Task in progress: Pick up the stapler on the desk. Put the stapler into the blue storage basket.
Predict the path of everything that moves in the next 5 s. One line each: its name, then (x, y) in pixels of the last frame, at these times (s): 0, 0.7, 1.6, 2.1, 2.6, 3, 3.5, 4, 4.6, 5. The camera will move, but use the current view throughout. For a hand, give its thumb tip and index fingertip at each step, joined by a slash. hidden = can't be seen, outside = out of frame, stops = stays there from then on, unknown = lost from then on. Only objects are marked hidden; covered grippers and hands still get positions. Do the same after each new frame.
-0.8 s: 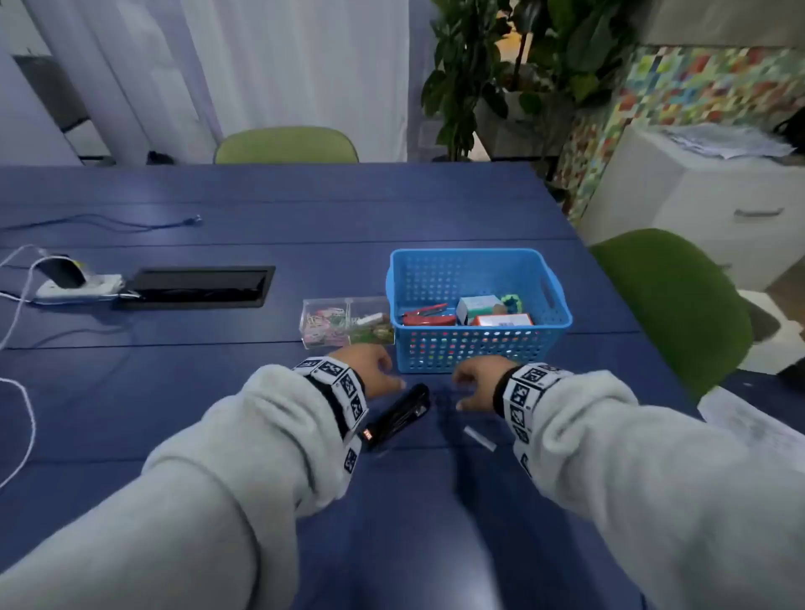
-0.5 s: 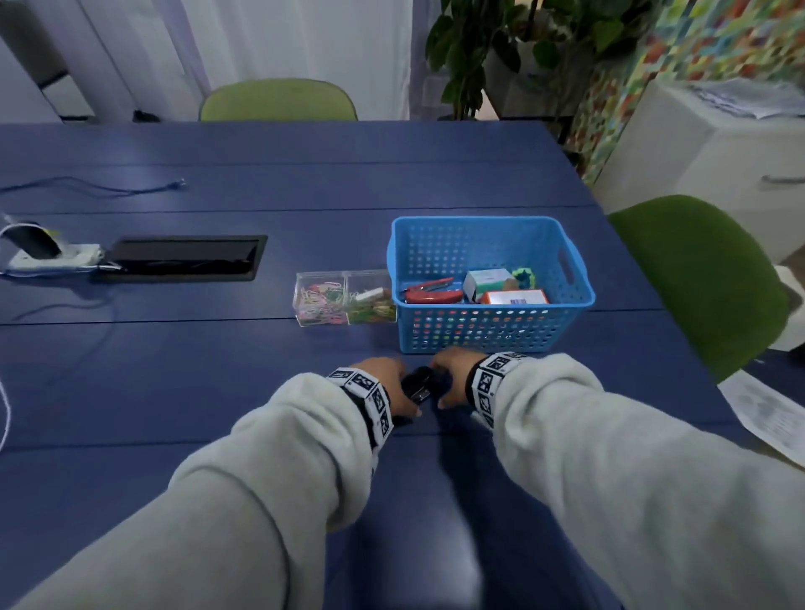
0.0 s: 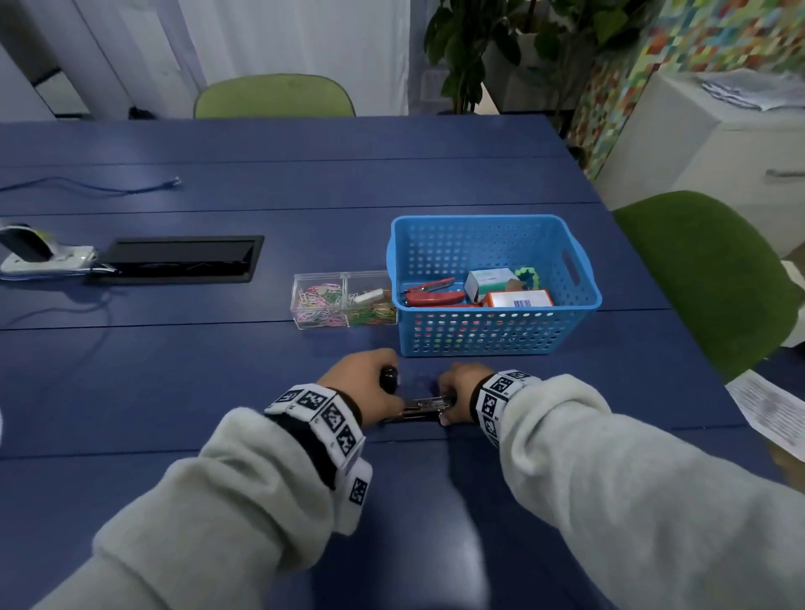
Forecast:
black stapler: (413, 406) (400, 415) (421, 414) (412, 415) (409, 414) (392, 412) (405, 409) (451, 400) (442, 410) (450, 396)
silver strip of staples: hidden hidden (486, 423) (439, 409) (428, 411) (428, 411) (438, 410) hidden hidden hidden
left hand: (397, 401)/(395, 384) (359, 430)/(364, 398) (385, 422)/(413, 395) (384, 422)/(413, 397) (384, 421)/(412, 397) (335, 429)/(345, 399) (368, 400)/(372, 372) (445, 417)/(449, 390) (418, 426)/(420, 404) (431, 412)/(431, 382)
right hand: (439, 421)/(446, 398) (441, 426)/(448, 405) (495, 435)/(503, 434) (443, 413)/(441, 407) (434, 410)/(433, 404) (445, 418)/(448, 407) (451, 419)/(452, 409) (450, 418)/(462, 412) (449, 405)/(461, 405) (457, 385)/(466, 393)

